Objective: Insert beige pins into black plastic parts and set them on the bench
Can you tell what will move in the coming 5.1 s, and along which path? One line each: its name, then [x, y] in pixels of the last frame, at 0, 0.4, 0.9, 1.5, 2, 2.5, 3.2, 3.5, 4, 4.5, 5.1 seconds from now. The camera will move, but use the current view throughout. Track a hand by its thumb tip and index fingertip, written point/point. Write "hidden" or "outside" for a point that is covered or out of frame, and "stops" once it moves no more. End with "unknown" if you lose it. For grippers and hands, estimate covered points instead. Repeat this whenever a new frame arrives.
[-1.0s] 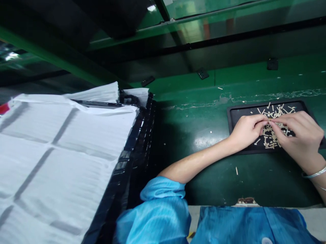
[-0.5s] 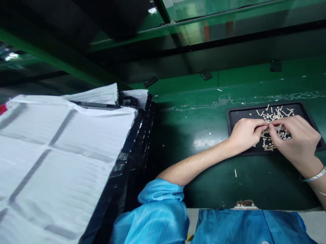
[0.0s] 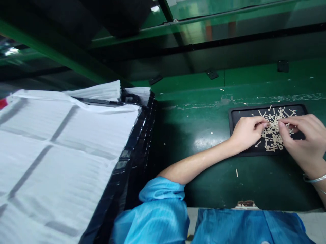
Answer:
black plastic part: [155, 79] [155, 79] [155, 79] [155, 79] [155, 79] [155, 79] [175, 76] [179, 76] [301, 96] [278, 125] [271, 124]
small amber and black insert: [268, 123] [269, 126] [271, 122] [271, 131] [275, 133] [278, 128] [273, 135] [267, 136] [269, 133] [273, 126] [271, 127]
left hand: [267, 124]/[269, 130] [267, 127]/[271, 131] [272, 121]/[267, 128] [274, 128]/[263, 132] [274, 124]/[268, 131] [205, 80]/[203, 80] [179, 79]/[175, 76] [180, 81]/[176, 79] [256, 110]/[253, 96] [277, 132]/[259, 124] [271, 134]/[262, 126]
right hand: [279, 125]/[278, 122] [271, 129]/[269, 128] [287, 121]/[280, 121] [275, 132]/[274, 131] [275, 130]/[277, 132] [278, 131]/[278, 134] [269, 137]/[273, 141] [265, 137]/[268, 140] [267, 133]/[269, 136] [274, 126]/[277, 127] [273, 128]/[275, 129]

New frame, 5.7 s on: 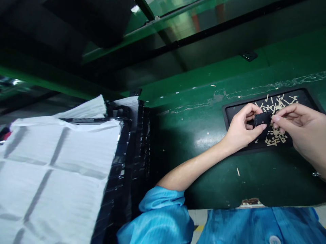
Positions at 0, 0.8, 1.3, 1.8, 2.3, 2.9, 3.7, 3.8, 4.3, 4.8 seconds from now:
black plastic part: [262, 121] [260, 123] [261, 126] [264, 126] [268, 120] [263, 121] [265, 122] [265, 122] [250, 92] [226, 60]
left hand: [278, 125]/[260, 118] [276, 126]/[261, 117] [281, 127]/[260, 116] [277, 127]/[265, 112] [281, 131]/[271, 109] [273, 125]/[270, 106] [277, 129]/[270, 107] [277, 131]/[272, 109] [248, 87]/[244, 105] [218, 67]/[223, 71]
right hand: [271, 119]/[274, 118] [271, 117]/[276, 117] [275, 112]/[276, 115] [275, 118]/[278, 116] [274, 119]/[279, 118] [274, 121]/[279, 121] [272, 122]/[277, 122] [271, 123]/[276, 122] [272, 119]/[272, 122] [257, 136]/[256, 139]

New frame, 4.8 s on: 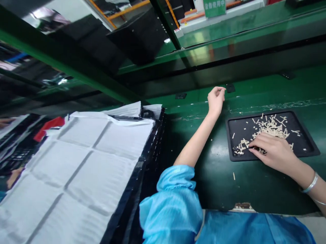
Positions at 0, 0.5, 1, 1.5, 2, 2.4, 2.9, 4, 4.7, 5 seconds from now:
small amber and black insert: hidden hidden [264, 130] [264, 130] [263, 132] [262, 131] [259, 127] [262, 132] [259, 136] [257, 140]
left hand: [225, 89]/[229, 92] [254, 118]/[254, 126] [264, 134]/[259, 139] [263, 133]/[262, 139] [261, 136]/[263, 141] [259, 136]/[262, 140] [259, 130]/[257, 136] [261, 134]/[259, 140] [259, 135]/[250, 138] [258, 137]/[249, 140]
right hand: [253, 146]/[252, 149] [253, 148]/[253, 152] [263, 133]/[264, 134] [265, 131]/[267, 129] [264, 133]/[264, 135] [264, 133]/[264, 135] [274, 127]/[273, 127] [265, 133]/[263, 134] [265, 136]/[262, 135] [261, 141]/[259, 141]

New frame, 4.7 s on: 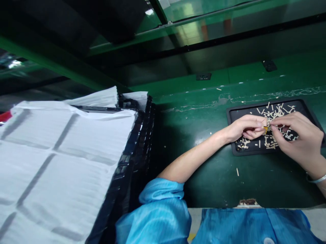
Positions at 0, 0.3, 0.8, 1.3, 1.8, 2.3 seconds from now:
left hand: [268, 127]/[256, 130] [266, 130]/[255, 132] [263, 126]/[252, 128] [266, 128]/[254, 131] [268, 131]/[256, 133] [274, 126]/[264, 132]
right hand: [272, 128]/[270, 127] [267, 133]/[268, 135] [275, 124]/[276, 128] [272, 130]/[271, 131] [268, 135]/[266, 137] [269, 132]/[272, 133]

